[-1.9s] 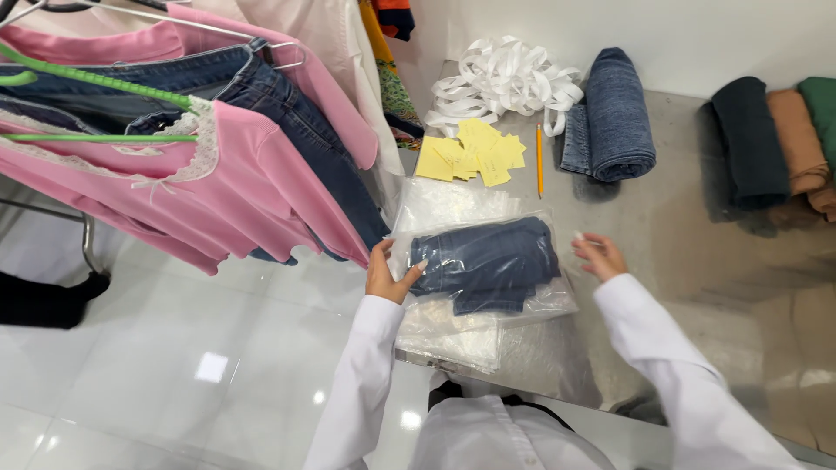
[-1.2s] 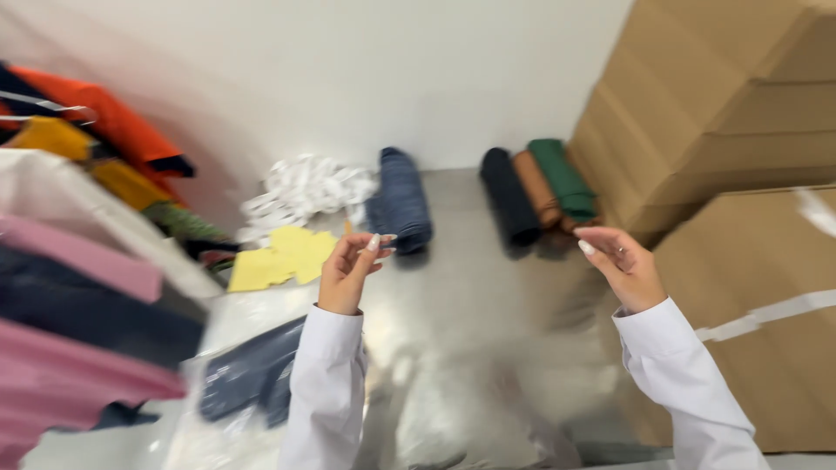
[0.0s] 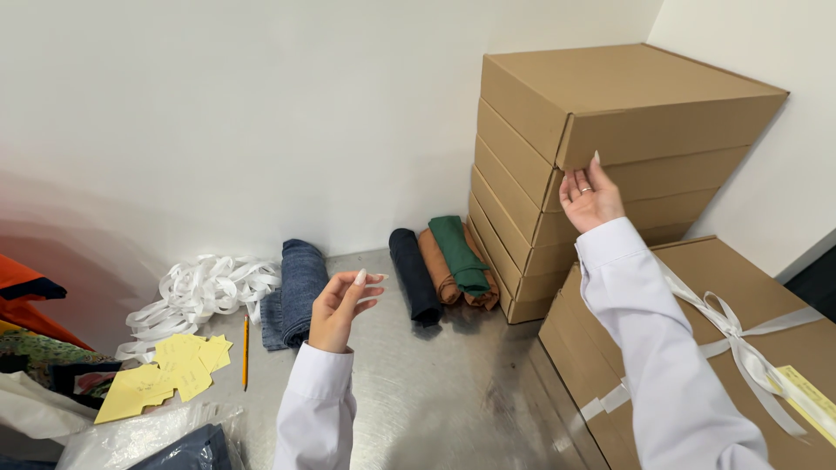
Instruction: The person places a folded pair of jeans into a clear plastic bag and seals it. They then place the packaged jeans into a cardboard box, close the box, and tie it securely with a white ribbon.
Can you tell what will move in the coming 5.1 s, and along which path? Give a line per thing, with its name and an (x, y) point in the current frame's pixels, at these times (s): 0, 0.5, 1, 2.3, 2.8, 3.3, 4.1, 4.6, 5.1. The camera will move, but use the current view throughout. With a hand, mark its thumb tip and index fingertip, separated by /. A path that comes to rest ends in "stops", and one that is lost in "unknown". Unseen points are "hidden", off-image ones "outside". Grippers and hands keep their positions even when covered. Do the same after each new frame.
brown cardboard box with hinged lid: (617, 101) (577, 128) (424, 220) (399, 436) (402, 426) (391, 405) (397, 372) (400, 349) (400, 349)
left hand: (364, 275)/(371, 278) (371, 253)/(376, 249) (339, 306)/(358, 302) (266, 439)/(298, 448) (279, 420)/(293, 422) (293, 365)/(268, 356) (294, 299)/(289, 299) (259, 371)/(254, 371) outside
right hand: (592, 155)/(584, 161) (532, 205)/(538, 203) (420, 362)/(422, 349) (515, 454)/(511, 456) (483, 382)/(488, 374) (469, 273)/(464, 262) (485, 264)/(466, 254) (409, 334)/(399, 324) (291, 458)/(282, 448)

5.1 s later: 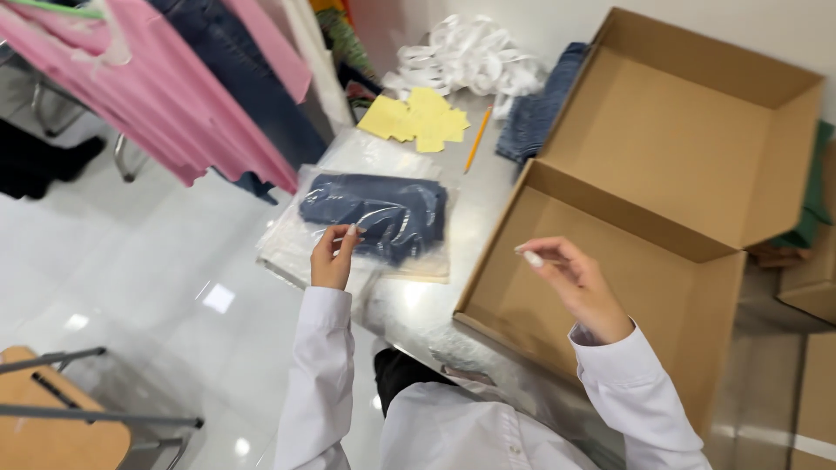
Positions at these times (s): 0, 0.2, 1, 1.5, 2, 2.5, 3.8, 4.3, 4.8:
folded jeans in clear plastic bag: (375, 217) (375, 217) (387, 213) (380, 210) (482, 208) (637, 274) (604, 240) (602, 246) (604, 251)
left hand: (355, 227)/(356, 231) (329, 212)/(324, 213) (331, 185)/(317, 205) (335, 186)/(326, 199) (442, 170)/(418, 161) (600, 243)/(581, 225) (589, 209)/(598, 185) (576, 220)/(589, 198) (577, 195)/(577, 180)
right hand: (534, 261)/(524, 247) (462, 259)/(457, 239) (435, 187)/(451, 208) (400, 165)/(429, 189) (534, 191)/(559, 208) (725, 257)/(731, 283) (637, 235)/(662, 213) (637, 242)/(660, 220) (718, 268)/(749, 251)

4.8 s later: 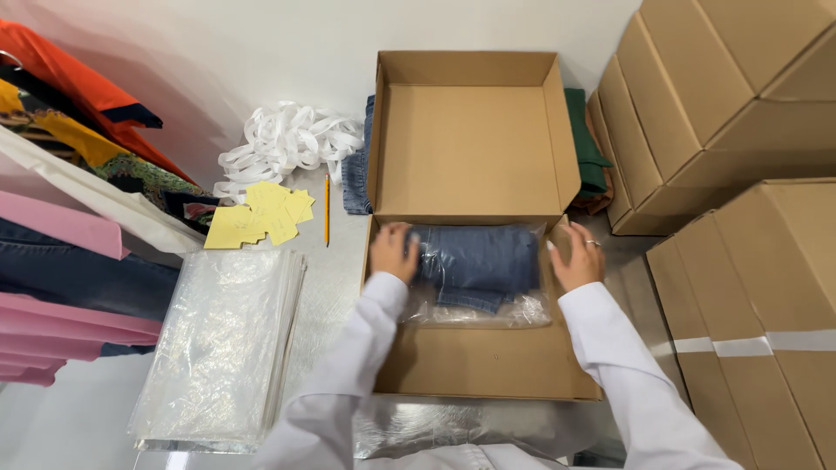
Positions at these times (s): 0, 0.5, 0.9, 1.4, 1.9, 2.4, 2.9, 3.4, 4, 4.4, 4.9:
brown cardboard box with hinged lid: (474, 248) (471, 247) (470, 240) (486, 262) (484, 263) (474, 313) (472, 321) (474, 320) (470, 315) (473, 303) (473, 301)
left hand: (418, 237)/(411, 224) (377, 175)/(370, 184) (365, 191)/(367, 195) (373, 228)/(371, 228) (386, 246)/(386, 223) (365, 278)/(364, 265) (370, 348)/(355, 321) (365, 362)/(361, 362) (359, 368)/(356, 365) (353, 382)/(353, 366) (352, 385)/(353, 373)
right hand: (550, 247)/(563, 225) (554, 254)/(565, 245) (555, 255)/(565, 246) (578, 233)/(586, 216) (622, 243)/(605, 230) (600, 312)/(590, 279) (559, 362)/(577, 324) (574, 374)/(587, 363) (525, 391)/(541, 357) (420, 403)/(398, 371) (486, 404)/(462, 370)

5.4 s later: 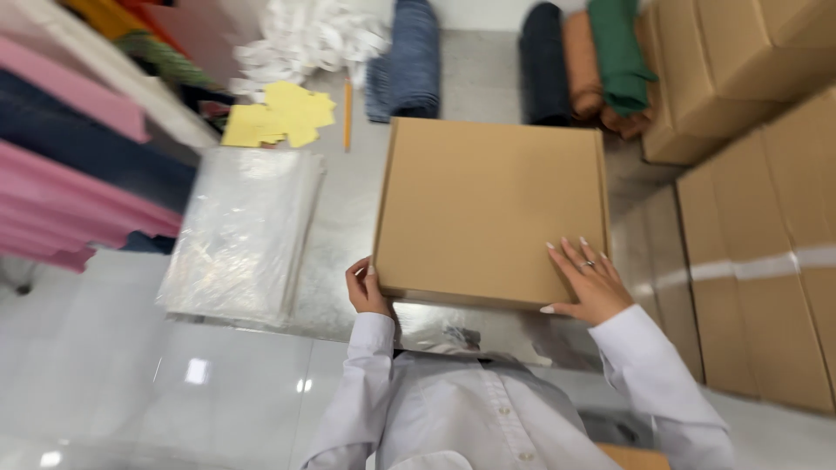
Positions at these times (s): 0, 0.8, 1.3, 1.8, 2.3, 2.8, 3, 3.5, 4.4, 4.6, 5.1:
long white ribbon: hidden hidden hidden hidden hidden (298, 24) (275, 6) (314, 99) (297, 114) (308, 133) (321, 157)
left hand: (369, 267)/(366, 261) (211, 220)/(223, 219) (202, 158)/(211, 159) (253, 135)/(259, 140) (267, 97)/(277, 104) (281, 97)/(290, 103) (277, 63)/(298, 74) (293, 24)/(304, 38) (247, 131)/(242, 140) (232, 139)/(226, 148) (176, 143)/(187, 135)
right hand: (550, 312)/(549, 249) (375, 201)/(364, 189) (320, 149)/(337, 164) (335, 180)/(360, 157) (302, 67)/(305, 57) (301, 19)/(303, 6) (291, 6)/outside (331, 141)/(339, 142) (361, 47)/(348, 50) (389, 76)/(378, 80) (465, 108)/(464, 108)

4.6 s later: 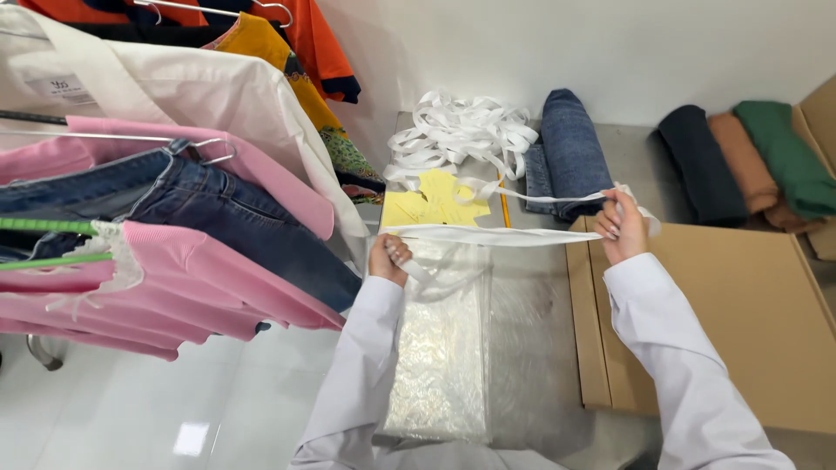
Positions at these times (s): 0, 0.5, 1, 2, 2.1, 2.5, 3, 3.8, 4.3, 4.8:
long white ribbon: (499, 236) (562, 277) (694, 335) (746, 416) (730, 412) (719, 463) outside outside outside outside
left hand: (390, 232)/(388, 243) (372, 249)/(372, 237) (584, 303)/(584, 281) (753, 439)/(721, 467) (744, 468)/outside outside outside outside outside outside
right hand: (614, 189)/(603, 193) (767, 244)/(752, 240) outside (759, 368)/(769, 328) (736, 348)/(742, 322) (739, 461)/(726, 450) outside outside outside outside

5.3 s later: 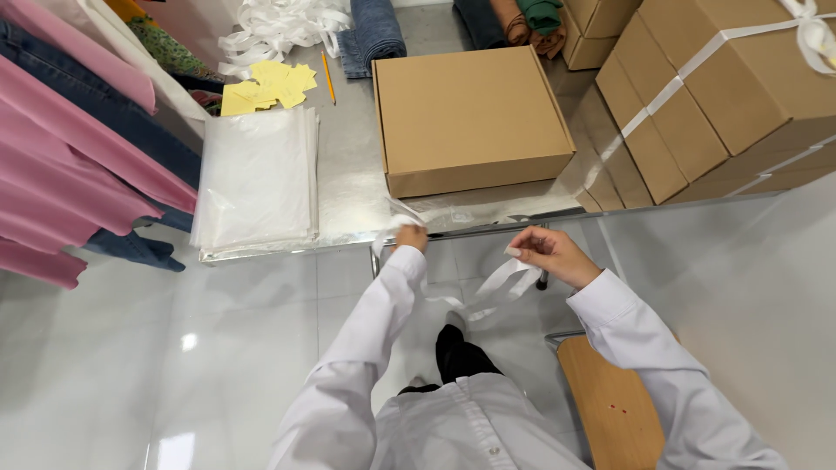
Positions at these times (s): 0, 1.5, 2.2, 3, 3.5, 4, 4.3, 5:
long white ribbon: (473, 298) (484, 219) (472, 221) (469, 203) (483, 183) (498, 141) (489, 133) (470, 111)
left hand: (425, 227)/(423, 234) (412, 202)/(404, 217) (417, 220)/(417, 227) (376, 186)/(373, 204) (383, 174)/(366, 193) (405, 132)/(400, 145) (393, 135)/(390, 149) (380, 112)/(374, 125)
right hand: (512, 253)/(510, 247) (567, 214)/(567, 219) (520, 218)/(522, 227) (561, 205)/(563, 215) (582, 174)/(591, 188) (593, 131)/(595, 131) (582, 115)/(585, 122) (550, 96)/(560, 104)

